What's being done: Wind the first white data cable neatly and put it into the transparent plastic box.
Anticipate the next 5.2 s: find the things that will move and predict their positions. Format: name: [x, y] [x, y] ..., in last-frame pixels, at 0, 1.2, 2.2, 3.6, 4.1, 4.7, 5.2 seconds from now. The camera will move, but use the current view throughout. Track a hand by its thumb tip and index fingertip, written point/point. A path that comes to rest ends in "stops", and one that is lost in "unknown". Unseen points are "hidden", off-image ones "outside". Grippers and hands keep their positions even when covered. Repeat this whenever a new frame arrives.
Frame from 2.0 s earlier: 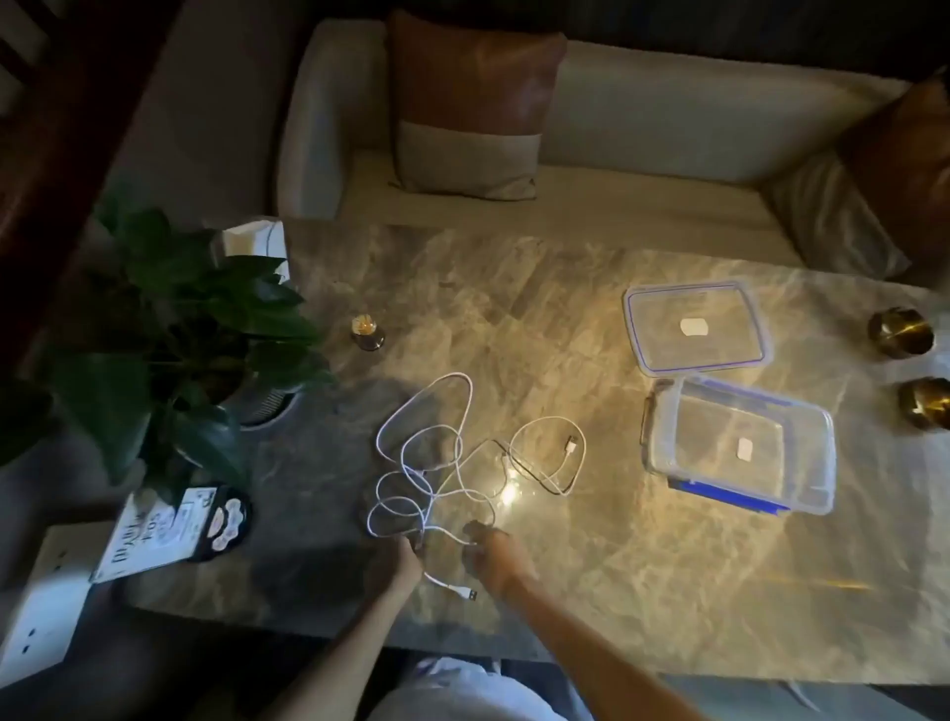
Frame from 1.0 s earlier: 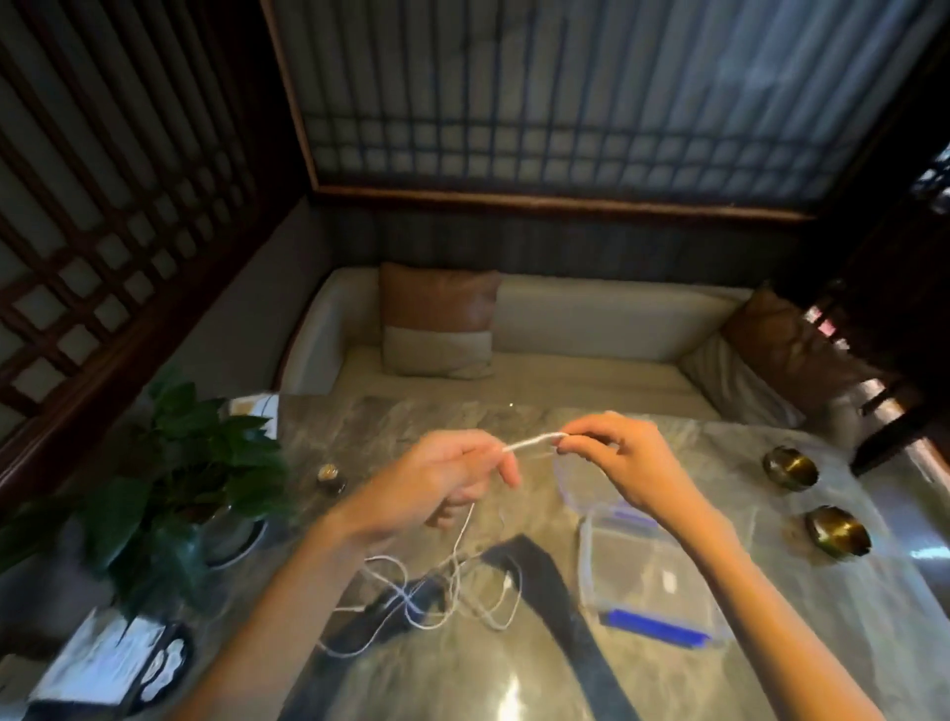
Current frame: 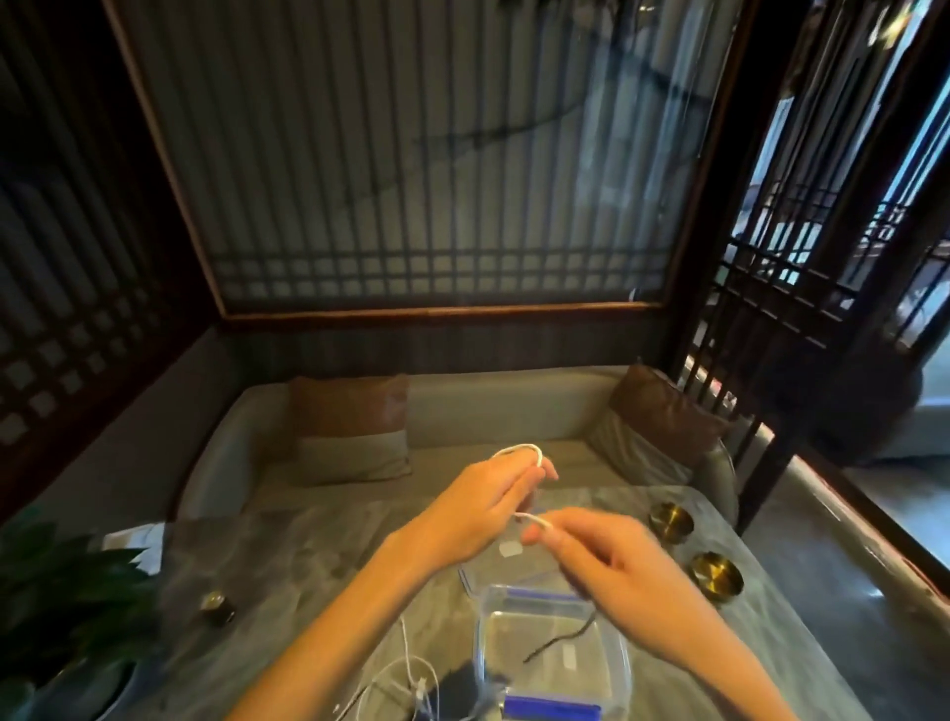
white data cable: [531, 479] [447, 449] [474, 524] [445, 533] [432, 506] [441, 534] [448, 502]
left hand: [534, 463]/[548, 480] [407, 408]/[486, 426] [459, 483]/[504, 522] [429, 488]/[465, 534] [415, 476]/[437, 517] [419, 478]/[442, 504] [416, 465]/[446, 471]
right hand: [537, 536]/[516, 546] [460, 522]/[457, 550] [491, 486]/[474, 484] [459, 516]/[434, 515] [448, 525]/[419, 530] [453, 506]/[433, 509] [458, 485]/[443, 472]

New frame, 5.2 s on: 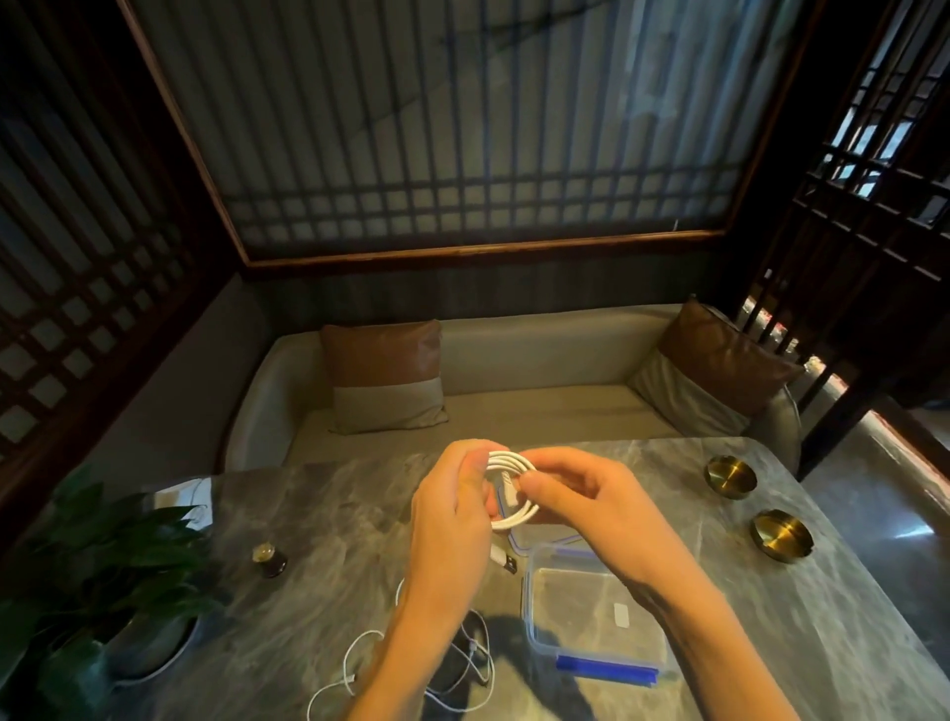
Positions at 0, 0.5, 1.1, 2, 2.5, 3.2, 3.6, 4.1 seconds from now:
white data cable: [508, 489] [514, 490] [521, 485] [520, 538] [480, 466] [522, 496] [526, 508] [527, 502]
left hand: [470, 450]/[506, 457] [482, 454]/[506, 463] [494, 455]/[514, 461] [517, 488]/[531, 506] [441, 445]/[469, 447] [490, 464]/[523, 468] [492, 479]/[516, 474] [507, 482]/[531, 472]
right hand: [522, 475]/[503, 459] [524, 492]/[533, 438] [535, 480]/[531, 454] [527, 475]/[512, 491] [504, 532]/[477, 541] [539, 499]/[530, 475] [536, 543]/[508, 504] [539, 498]/[537, 488]

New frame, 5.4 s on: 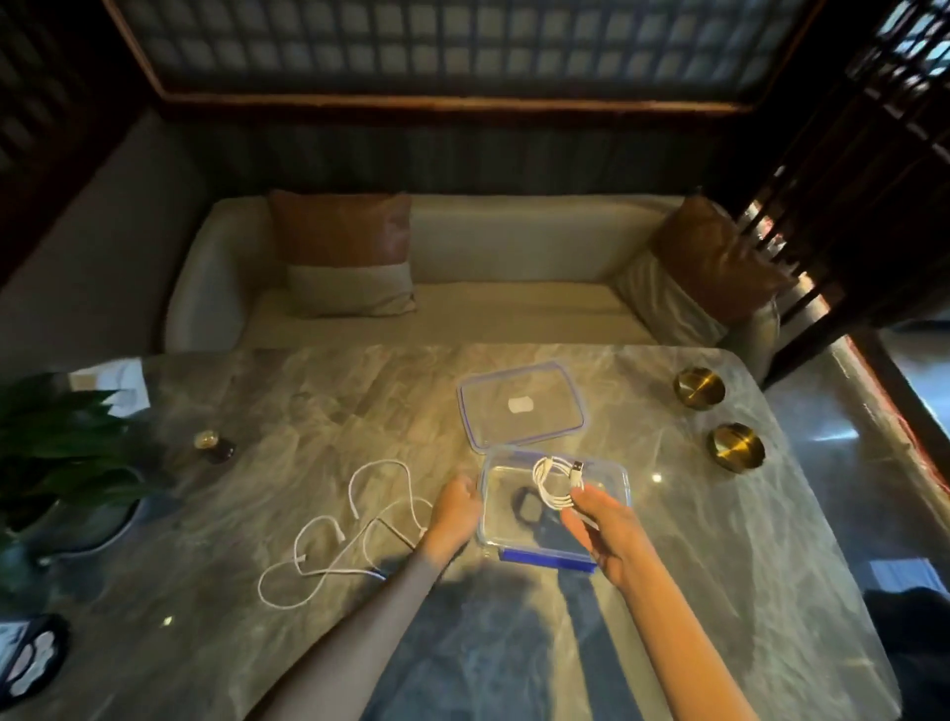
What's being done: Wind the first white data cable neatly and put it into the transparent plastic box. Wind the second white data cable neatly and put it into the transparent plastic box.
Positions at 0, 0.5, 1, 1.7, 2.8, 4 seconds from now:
white data cable: [557, 482] [521, 493] [494, 502] stops
white data cable: [371, 517] [371, 517] [371, 517] [371, 517] [489, 386] [383, 336]
left hand: [480, 493]/[479, 490] [489, 535]/[488, 535] [485, 534]/[481, 526] [304, 581]/[291, 566] [376, 510]/[445, 453] [372, 326]/[386, 278]

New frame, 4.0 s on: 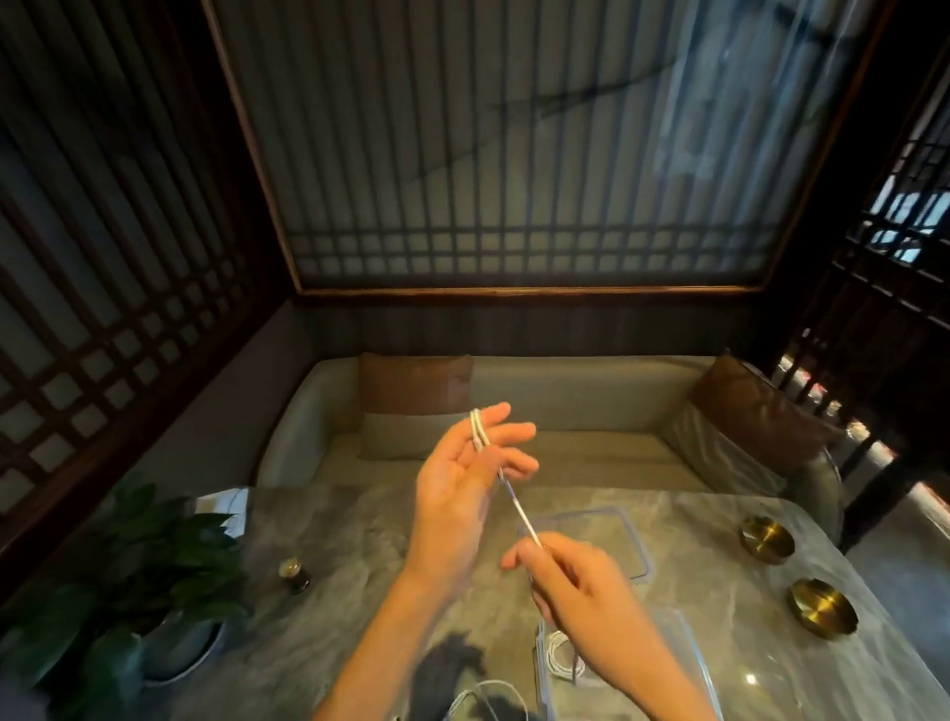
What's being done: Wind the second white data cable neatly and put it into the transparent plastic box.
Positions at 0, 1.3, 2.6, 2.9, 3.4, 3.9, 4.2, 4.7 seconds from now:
white data cable: [493, 458] [538, 515] [496, 486] [518, 507] [537, 527] [528, 524] [518, 523] [520, 524]
left hand: [506, 444]/[513, 415] [529, 520]/[565, 520] [507, 497]/[526, 476] [521, 520]/[541, 510] [525, 504]/[543, 498] [525, 519]/[523, 473] [494, 501]/[511, 478] [484, 507]/[495, 468]
right hand: [518, 539]/[506, 574] [549, 468]/[541, 470] [509, 542]/[495, 542] [522, 546]/[534, 512] [528, 531]/[535, 496] [561, 505]/[532, 526] [538, 516]/[513, 491] [545, 510]/[522, 495]

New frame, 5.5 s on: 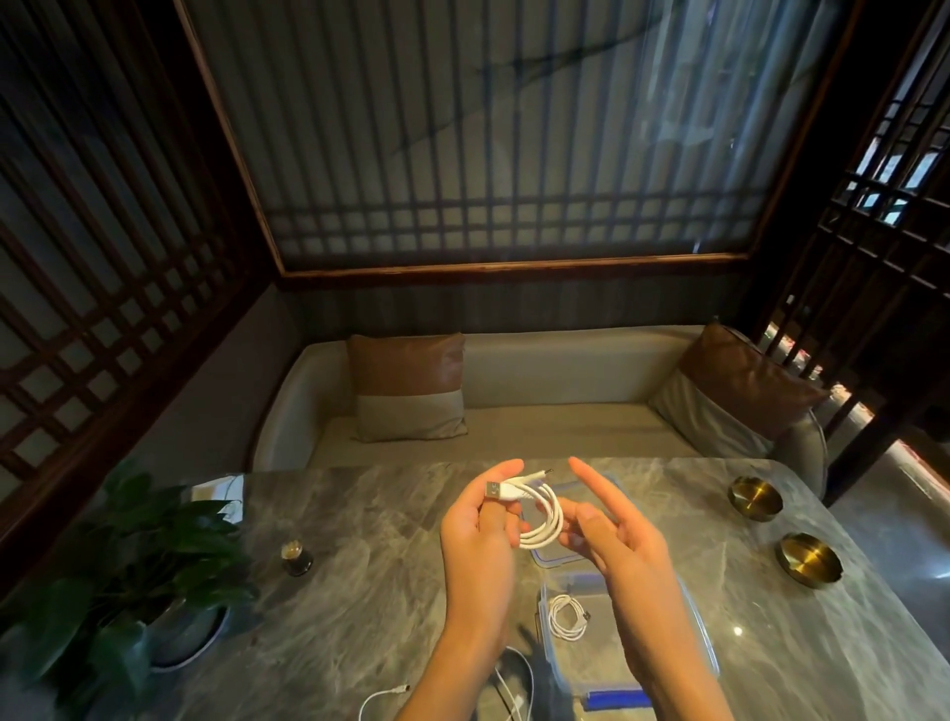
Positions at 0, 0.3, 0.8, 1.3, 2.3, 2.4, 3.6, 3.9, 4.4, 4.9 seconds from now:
white data cable: [533, 511] [544, 510] [530, 511] [532, 528] [540, 533] [533, 530] [542, 530] [526, 525] [538, 532] [533, 540]
left hand: [496, 497]/[529, 466] [512, 502]/[545, 471] [518, 474]/[535, 470] [528, 484]/[540, 492] [528, 480]/[537, 494] [523, 477]/[532, 492] [525, 483]/[531, 501] [513, 473]/[514, 487] [527, 478]/[531, 491] [515, 490]/[517, 500]
right hand: [569, 504]/[568, 458] [544, 492]/[553, 460] [549, 494]/[546, 495] [556, 502]/[553, 500] [555, 522]/[554, 522] [550, 520]/[546, 523] [529, 519]/[527, 497] [553, 509]/[522, 512] [578, 509]/[563, 499] [520, 550]/[498, 531]

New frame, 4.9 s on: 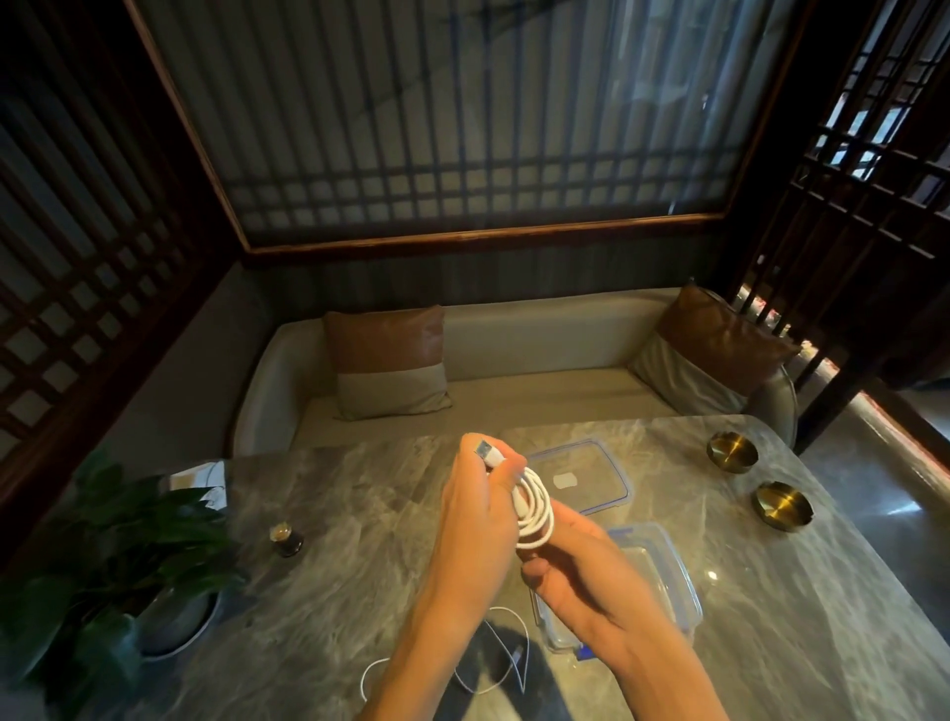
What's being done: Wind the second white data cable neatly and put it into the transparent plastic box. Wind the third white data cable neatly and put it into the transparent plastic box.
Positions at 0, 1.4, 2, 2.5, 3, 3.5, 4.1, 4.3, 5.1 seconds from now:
white data cable: [527, 505] [532, 494] [528, 500] [530, 504] [514, 512] [532, 525] [527, 545] [543, 559] [615, 573]
left hand: [507, 457]/[509, 467] [498, 463]/[505, 463] [496, 454]/[516, 466] [497, 457]/[506, 467] [488, 461]/[500, 466] [488, 491]/[517, 481] [498, 493]/[524, 489] [523, 499]/[547, 510] [550, 581]/[523, 564]
right hand: [514, 516]/[491, 499] [538, 488]/[555, 460] [519, 505]/[553, 459] [546, 500]/[551, 470] [551, 491]/[548, 474] [553, 494]/[551, 485] [548, 527]/[535, 498] [567, 562]/[552, 540] [632, 597]/[616, 583]

